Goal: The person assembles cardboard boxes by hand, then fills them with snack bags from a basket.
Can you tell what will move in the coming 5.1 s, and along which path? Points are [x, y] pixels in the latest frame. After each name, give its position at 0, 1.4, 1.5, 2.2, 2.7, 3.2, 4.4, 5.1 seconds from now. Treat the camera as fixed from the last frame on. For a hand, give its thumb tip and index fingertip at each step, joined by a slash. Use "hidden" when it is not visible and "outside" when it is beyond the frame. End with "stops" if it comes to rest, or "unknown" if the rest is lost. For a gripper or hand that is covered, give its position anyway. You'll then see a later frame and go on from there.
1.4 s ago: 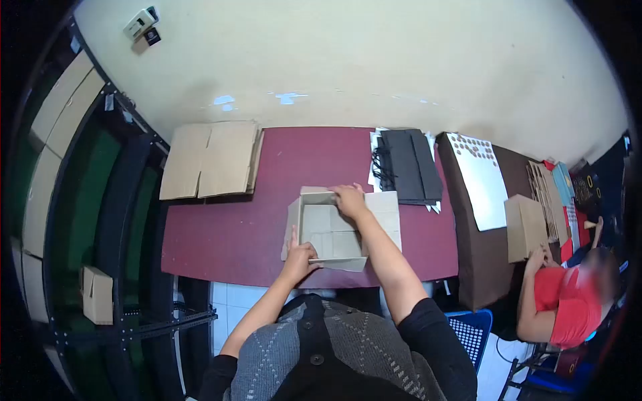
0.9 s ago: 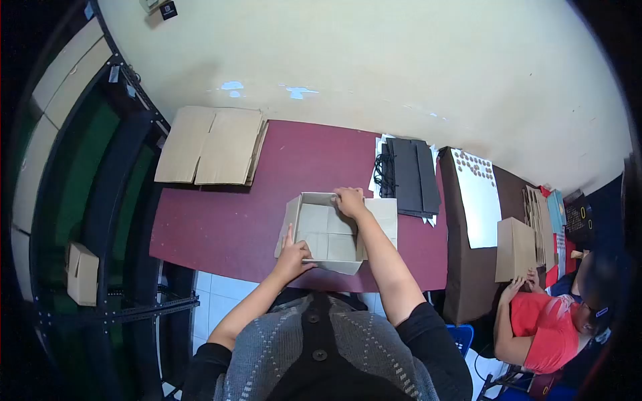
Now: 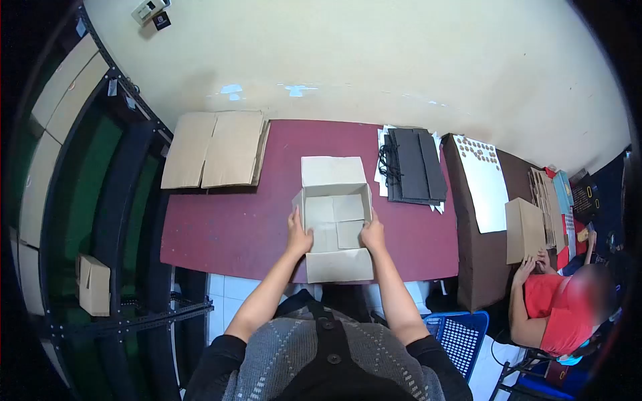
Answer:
open cardboard box: [336, 219] [337, 218] [337, 218] [336, 219] [335, 218] [339, 219] [323, 220] [317, 208]
left hand: [311, 229]/[295, 205] [303, 229]/[295, 212] [303, 229]/[295, 211] [302, 227]/[297, 209] [303, 227]/[299, 207] [304, 229]/[298, 208] [293, 241]/[287, 219] [287, 201]/[282, 177]
right hand: [366, 226]/[373, 211] [367, 225]/[373, 211] [367, 224]/[372, 209] [365, 221]/[370, 214] [367, 220]/[372, 213] [323, 263]/[332, 255] [391, 350]/[399, 340] [360, 254]/[375, 241]

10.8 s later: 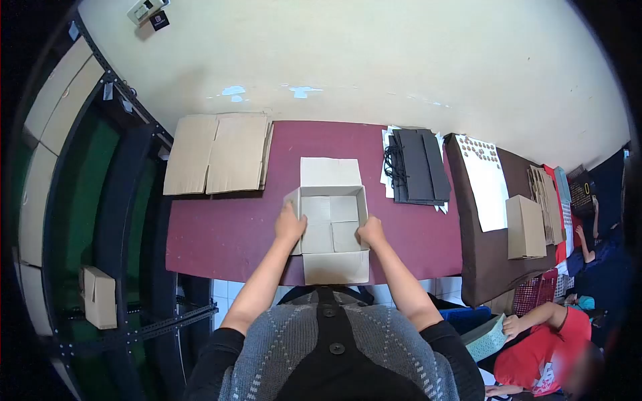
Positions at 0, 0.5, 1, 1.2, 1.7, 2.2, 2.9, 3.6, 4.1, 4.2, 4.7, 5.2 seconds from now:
clear bag of yellow snacks: hidden hidden hidden hidden [417, 363] [417, 363] [403, 359] [420, 371] [429, 308] [412, 295] [363, 255] [372, 227]
left hand: [303, 214]/[287, 198] [300, 217]/[295, 208] [299, 218]/[296, 212] [300, 218]/[295, 211] [301, 218]/[290, 200] [390, 281]/[406, 259] [414, 360]/[421, 356] [436, 372]/[424, 364] [431, 319]/[431, 306] [415, 310]/[413, 297] [367, 271]/[360, 251] [372, 234]/[362, 222]
right hand: [361, 226]/[364, 220] [362, 223]/[366, 222] [362, 222]/[365, 222] [363, 224]/[365, 223] [382, 234]/[394, 223] [404, 366]/[407, 365] [403, 367]/[393, 365] [431, 375]/[428, 369] [441, 327]/[441, 318] [423, 317]/[422, 307] [380, 278]/[378, 261] [389, 237]/[385, 224]

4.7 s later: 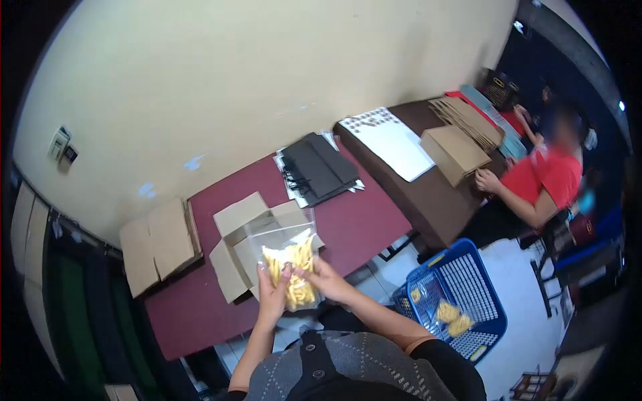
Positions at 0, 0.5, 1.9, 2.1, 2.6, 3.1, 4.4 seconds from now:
clear bag of yellow snacks: [287, 262] [280, 235] [286, 238] [273, 235] [283, 251] [263, 231] [249, 255]
left hand: [285, 270]/[273, 257] [271, 238]/[261, 234] [256, 232]/[258, 229] [248, 224]/[246, 221] [227, 231]/[233, 218] [259, 242]/[256, 225] [233, 250]/[235, 240]
right hand: [298, 269]/[294, 257] [286, 233]/[282, 226] [290, 193]/[283, 198] [271, 217]/[267, 217] [282, 218]/[276, 223] [251, 233]/[264, 194] [233, 240]/[238, 214]

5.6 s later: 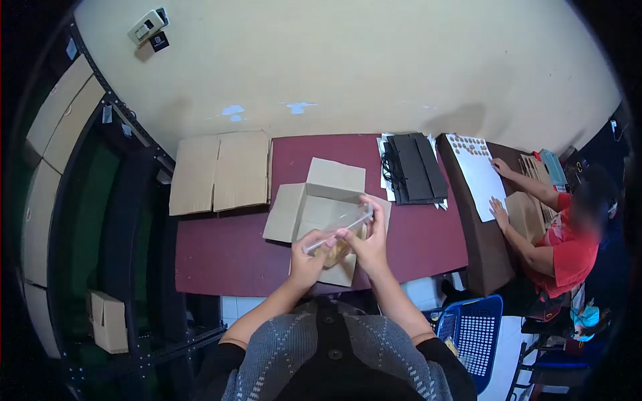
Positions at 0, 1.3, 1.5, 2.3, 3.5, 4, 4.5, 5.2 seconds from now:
clear bag of yellow snacks: [336, 242] [325, 236] [323, 237] [319, 228] [321, 232] [324, 225] stops
left hand: [333, 241]/[333, 234] [324, 241]/[317, 230] [315, 236]/[319, 229] [301, 250]/[293, 227] [304, 249]/[294, 228] [346, 235]/[346, 215] [457, 337]/[464, 336] [451, 362]/[452, 352]
right hand: [341, 228]/[359, 207] [331, 237]/[330, 217] [329, 233]/[325, 230] [318, 228]/[332, 217] [313, 241]/[319, 219] [356, 243]/[359, 228] [444, 376]/[453, 375] [442, 364]/[445, 368]

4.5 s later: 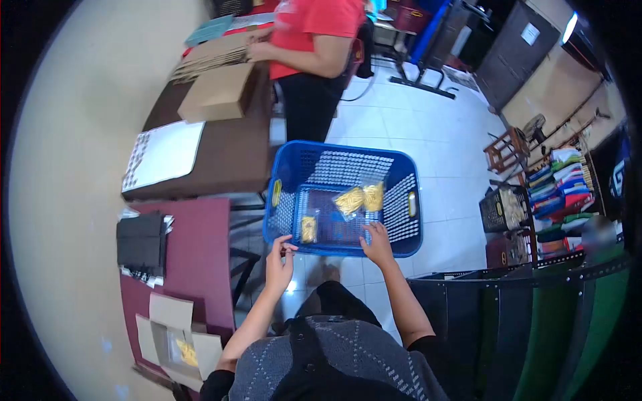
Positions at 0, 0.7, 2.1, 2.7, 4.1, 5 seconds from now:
clear bag of yellow snacks: [373, 194] [369, 194] [171, 328] [164, 385] [159, 370] [153, 360]
left hand: [289, 250]/[290, 238] [365, 198]/[356, 192] [171, 338]/[168, 331] [170, 390]/[163, 385] [151, 377]/[143, 367] [152, 371]/[153, 362]
right hand: [362, 240]/[364, 226] [367, 207]/[375, 199] [180, 328]/[174, 316] [165, 382]/[161, 374] [142, 355]/[148, 359] [144, 347]/[150, 349]

